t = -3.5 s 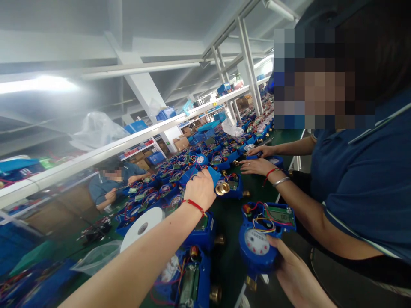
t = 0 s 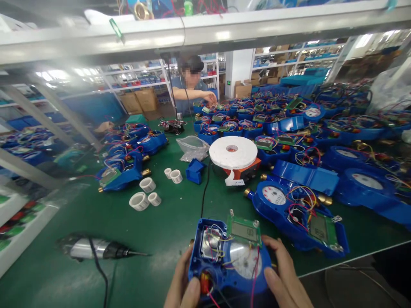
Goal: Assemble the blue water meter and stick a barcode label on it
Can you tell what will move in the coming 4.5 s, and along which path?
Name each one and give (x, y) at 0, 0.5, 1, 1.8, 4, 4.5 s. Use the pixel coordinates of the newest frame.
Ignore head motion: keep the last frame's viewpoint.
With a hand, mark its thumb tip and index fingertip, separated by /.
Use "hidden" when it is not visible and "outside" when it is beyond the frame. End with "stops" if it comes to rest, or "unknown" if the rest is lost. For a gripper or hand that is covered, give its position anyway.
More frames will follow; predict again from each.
blue water meter with open housing: (228, 261) (227, 249) (230, 246) stops
green circuit board: (244, 229) (251, 253) (249, 252) (216, 217) (216, 201) (216, 201)
right hand: (264, 266)/(259, 237) (253, 287)/(253, 240) (263, 271)/(264, 234) (232, 246)/(227, 248) (259, 251)/(256, 223) (268, 259)/(272, 230)

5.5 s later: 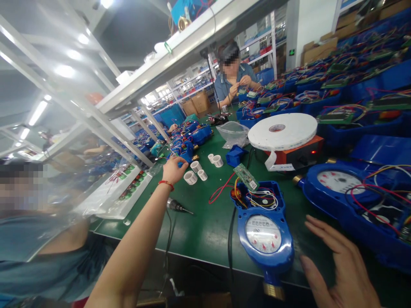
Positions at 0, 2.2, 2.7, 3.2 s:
right hand: (306, 253)/(306, 227) outside outside outside

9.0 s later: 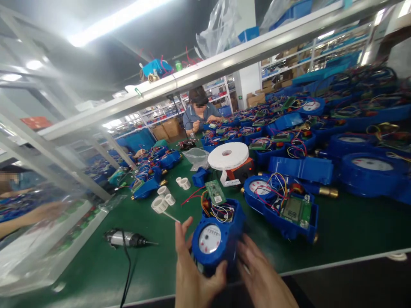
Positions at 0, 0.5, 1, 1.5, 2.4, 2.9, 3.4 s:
blue water meter with open housing: (216, 233) (220, 247) (216, 245) (222, 244) (207, 232) stops
barcode label: (171, 216) (181, 202) (171, 207) (180, 214) (202, 233) stops
left hand: (219, 250)/(177, 221) (207, 267)/(183, 212) (201, 229)/(180, 213) (200, 216)/(186, 196) (190, 229)/(194, 234) (191, 228)/(194, 233) (200, 229)/(186, 237)
right hand: (252, 248)/(240, 235) (268, 259)/(266, 231) outside/(252, 297) (241, 238)/(235, 239) (221, 208)/(217, 211) stops

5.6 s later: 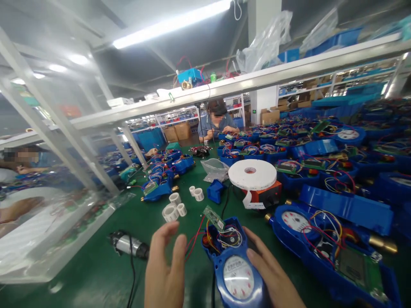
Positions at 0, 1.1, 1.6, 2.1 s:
blue water meter with open housing: (232, 264) (222, 249) stops
green circuit board: (214, 217) hidden (196, 226) (202, 228)
small blue plastic tray: (216, 191) (216, 191) (215, 189) (229, 189)
right hand: (249, 242)/(243, 227) (213, 233)/(213, 236) (212, 193)/(216, 194) (226, 192)/(232, 198)

